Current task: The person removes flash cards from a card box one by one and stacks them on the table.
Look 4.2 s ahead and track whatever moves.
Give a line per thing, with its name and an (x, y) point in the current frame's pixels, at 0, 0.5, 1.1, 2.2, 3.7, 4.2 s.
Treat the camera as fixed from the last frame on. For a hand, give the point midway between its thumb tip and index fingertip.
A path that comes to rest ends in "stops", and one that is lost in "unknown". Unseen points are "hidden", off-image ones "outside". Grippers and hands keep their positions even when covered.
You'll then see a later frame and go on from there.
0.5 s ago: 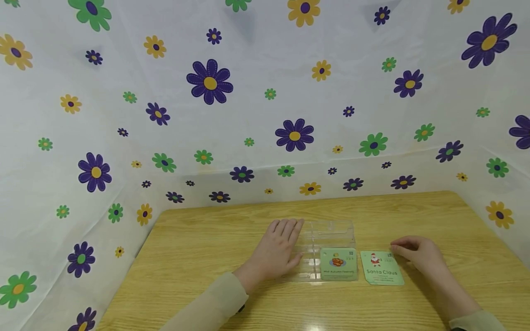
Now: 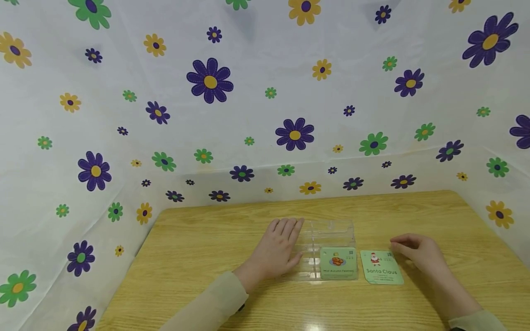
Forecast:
right hand: (375, 237) (371, 235) (365, 234) (355, 233) (340, 240) (338, 241)

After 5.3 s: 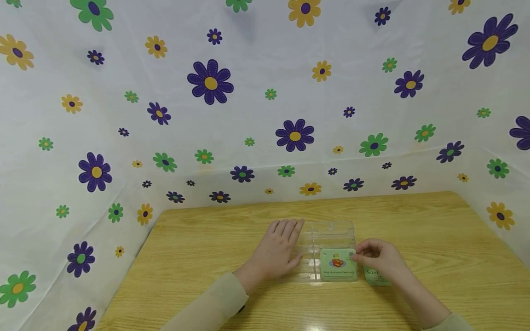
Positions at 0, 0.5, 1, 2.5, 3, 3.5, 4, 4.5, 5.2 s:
green Mid-Autumn Festival flash card: (339, 264) (339, 264) (340, 262) (342, 252) (347, 248) (352, 246) (357, 244) (362, 242) (370, 242)
right hand: (339, 250) (340, 251) (341, 249) (343, 237) (347, 233) (351, 230) (356, 229) (360, 228) (367, 228)

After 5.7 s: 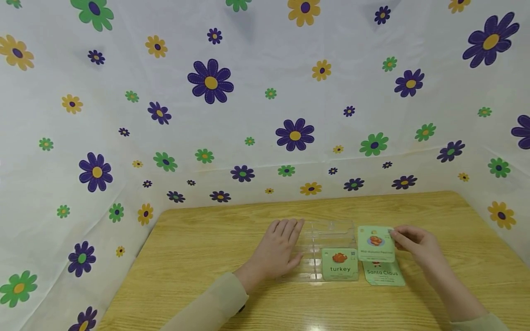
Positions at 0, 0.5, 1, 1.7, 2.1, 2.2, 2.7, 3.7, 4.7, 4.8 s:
green Mid-Autumn Festival flash card: (376, 244) (377, 249) (380, 255) (383, 260) (383, 261) (382, 260) (383, 259) (380, 267) stops
right hand: (372, 230) (374, 233) (376, 239) (379, 240) (379, 240) (378, 239) (378, 239) (377, 233) (369, 232) (368, 232)

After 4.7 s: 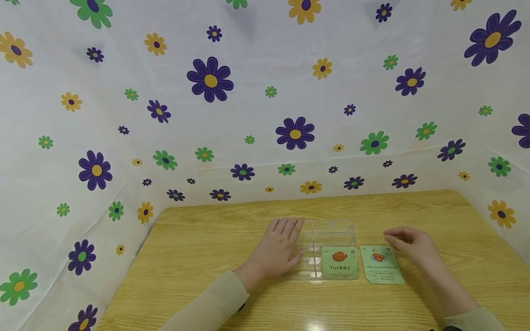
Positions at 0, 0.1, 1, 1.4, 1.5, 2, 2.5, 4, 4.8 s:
right hand: (369, 231) (368, 231) (360, 231) (355, 232) (355, 232) (350, 234) (346, 237) (339, 245) (338, 247)

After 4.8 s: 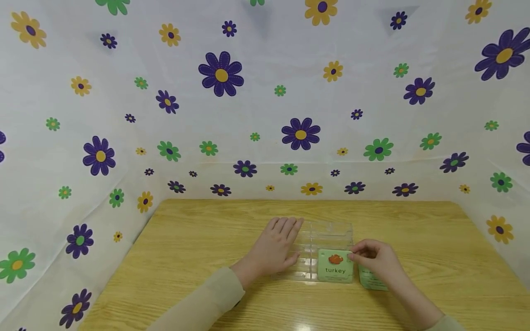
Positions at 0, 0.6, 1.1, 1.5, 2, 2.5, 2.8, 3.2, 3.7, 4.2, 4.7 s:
green turkey flash card: (335, 265) (335, 265) (336, 263) (336, 261) (336, 259) (337, 256) (337, 255) (339, 253) (344, 251) (359, 243) (374, 241)
right hand: (336, 249) (336, 249) (336, 247) (336, 245) (336, 241) (337, 238) (338, 236) (339, 235) (345, 233) (361, 227) (373, 224)

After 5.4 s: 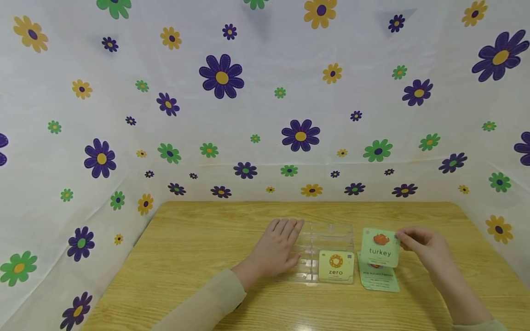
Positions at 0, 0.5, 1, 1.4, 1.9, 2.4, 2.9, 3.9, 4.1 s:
green turkey flash card: (380, 247) (379, 254) (378, 258) (378, 263) (376, 266) stops
right hand: (377, 231) (376, 237) (375, 240) stops

